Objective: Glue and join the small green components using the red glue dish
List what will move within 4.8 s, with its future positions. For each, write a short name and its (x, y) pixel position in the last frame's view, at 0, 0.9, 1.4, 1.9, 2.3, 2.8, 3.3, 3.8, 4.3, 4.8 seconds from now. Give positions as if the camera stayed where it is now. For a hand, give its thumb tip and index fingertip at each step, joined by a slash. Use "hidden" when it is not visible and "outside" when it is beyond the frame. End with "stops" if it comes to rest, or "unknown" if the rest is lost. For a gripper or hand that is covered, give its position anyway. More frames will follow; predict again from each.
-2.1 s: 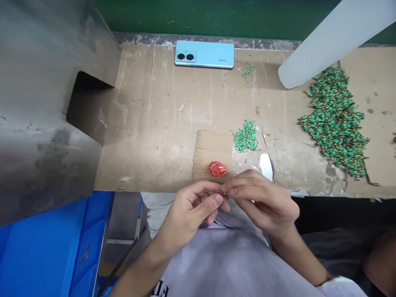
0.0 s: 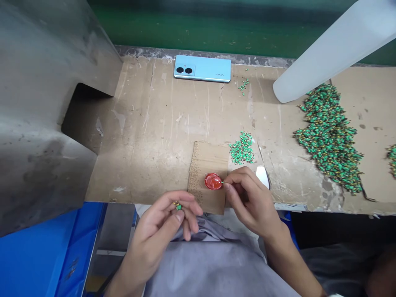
larger green and gold component: (178, 205) hidden hidden (176, 213) (193, 215) (197, 220) (200, 220) (201, 221) (205, 224) (202, 222)
tiny green component: (222, 182) hidden hidden (210, 207) (211, 218) (210, 219) (210, 220) (212, 221) (211, 223) (208, 224)
left hand: (185, 209)/(194, 201) (179, 210)/(192, 198) (180, 210)/(192, 199) (178, 215)/(180, 205) (198, 220)/(197, 212) (206, 223)/(199, 217) (205, 223)/(202, 218) (208, 224)/(199, 223) (209, 227)/(204, 226) (207, 224)/(203, 223)
right hand: (228, 184)/(224, 187) (210, 209)/(211, 215) (211, 213)/(207, 216) (214, 208)/(213, 212) (215, 218)/(216, 226) (214, 218)/(214, 225) (214, 219)/(215, 227) (214, 222)/(214, 229) stops

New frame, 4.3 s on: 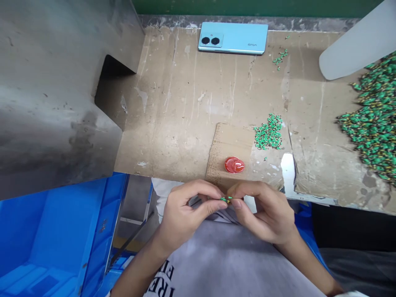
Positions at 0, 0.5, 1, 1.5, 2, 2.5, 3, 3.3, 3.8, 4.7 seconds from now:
tiny green component: (231, 200) (228, 200) (228, 201) (232, 203) (229, 201) (227, 200) (226, 201) (228, 199) (233, 190) (246, 169)
left hand: (228, 203)/(223, 202) (227, 201)/(222, 198) (223, 200)/(220, 197) (222, 204)/(226, 200) (224, 207)/(223, 202) (223, 204)/(224, 202) (223, 205)/(222, 203) (224, 204)/(221, 203) (222, 199)/(219, 197) (218, 193)/(223, 190)
right hand: (232, 198)/(232, 204) (231, 200)/(231, 206) (229, 201)/(230, 208) (231, 201)/(235, 208) (225, 203)/(227, 209) (226, 201)/(230, 207) (226, 201)/(230, 207) (229, 199)/(233, 206) (236, 191)/(237, 197) (249, 173)/(249, 175)

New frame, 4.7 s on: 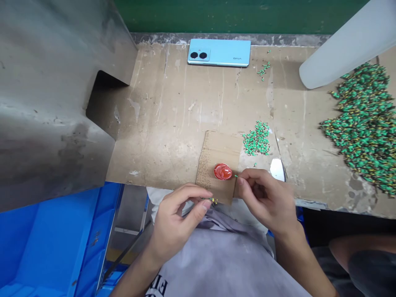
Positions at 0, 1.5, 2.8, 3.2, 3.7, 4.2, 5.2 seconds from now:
tiny green component: (236, 176) (232, 173) (229, 176) (234, 179) (222, 193) (221, 196) (220, 202)
left hand: (207, 201)/(212, 199) (211, 201)/(216, 199) (208, 199)/(212, 196) (207, 198)/(210, 195) (205, 207)/(214, 208) (203, 205)/(210, 205) (211, 205)/(211, 194)
right hand: (239, 180)/(238, 182) (236, 176)/(233, 177) (233, 179)/(231, 180) (237, 182)/(235, 184) (229, 194)/(226, 197) (219, 191)/(217, 197) (226, 201)/(227, 209)

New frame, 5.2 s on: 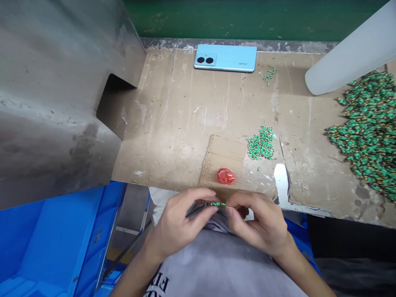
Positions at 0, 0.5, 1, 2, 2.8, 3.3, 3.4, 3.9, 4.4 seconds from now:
larger green and gold component: (215, 204) (215, 203) (215, 204) (216, 209) (219, 209) (217, 209) (217, 209) (219, 210) (219, 212)
tiny green component: (223, 205) (223, 203) (224, 205) hidden (225, 209) (225, 213) (225, 214) (225, 211) (222, 214)
left hand: (214, 207)/(215, 196) (215, 207)/(216, 203) (216, 209)/(218, 205) (218, 212)/(218, 207) (216, 212)/(220, 211) (214, 213)/(217, 204) (214, 214)/(216, 209) (216, 213)/(220, 212) (218, 217)/(218, 213)
right hand: (229, 203)/(231, 212) (228, 204)/(229, 212) (230, 204)/(231, 214) (226, 207)/(227, 216) (228, 210)/(229, 216) (228, 212)/(229, 219) (228, 213)/(229, 219) (229, 211)/(230, 217) (227, 211)/(229, 220)

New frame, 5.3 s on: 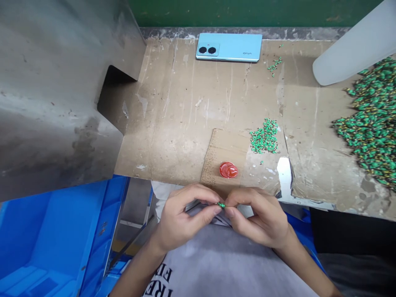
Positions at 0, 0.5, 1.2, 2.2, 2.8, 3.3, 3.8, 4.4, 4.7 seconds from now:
larger green and gold component: (222, 205) (223, 206) (222, 207) (222, 212) (223, 214) (223, 211) (224, 209) (222, 207) (219, 206)
tiny green component: (224, 207) (225, 207) (225, 208) (224, 214) (225, 217) (225, 211) (227, 208) (224, 207) (221, 206)
left hand: (222, 209)/(221, 206) (223, 211)/(222, 207) (223, 211)/(220, 205) (221, 212)/(224, 212) (224, 215)/(223, 213) (226, 215)/(225, 209) (218, 212)/(225, 208) stops
right hand: (228, 205)/(229, 214) (229, 205)/(231, 213) (229, 204)/(231, 212) (225, 211)/(226, 216) (225, 212)/(224, 215) (225, 216)/(224, 215) (233, 218)/(222, 222) (230, 214)/(221, 218) (230, 213)/(219, 220)

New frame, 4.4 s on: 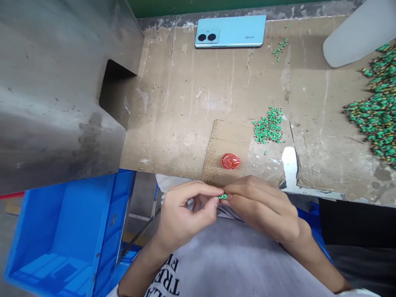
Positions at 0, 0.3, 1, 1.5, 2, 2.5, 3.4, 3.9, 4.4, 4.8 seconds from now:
larger green and gold component: (223, 196) (221, 195) (225, 200) (226, 199) (227, 200) (224, 203) (222, 204) (311, 160) hidden hidden
tiny green component: (226, 196) (222, 195) (228, 200) (227, 199) (230, 200) (227, 203) (224, 204) (315, 162) hidden hidden
left hand: (217, 198)/(225, 197) (219, 200)/(218, 199) (218, 199)/(227, 199) (225, 203)/(224, 201) (230, 212)/(207, 204) (225, 205)/(202, 208) (223, 201)/(201, 211) (186, 139)/(193, 135) (179, 184)/(183, 178) (216, 182)/(222, 149)
right hand: (231, 203)/(222, 207) (232, 202)/(221, 208) (233, 205)/(225, 213) (234, 205)/(226, 211) (230, 201)/(232, 203) (225, 208)/(228, 206) (226, 201)/(222, 211) (313, 168)/(303, 159) (376, 110)/(388, 100) (253, 157)/(277, 113)

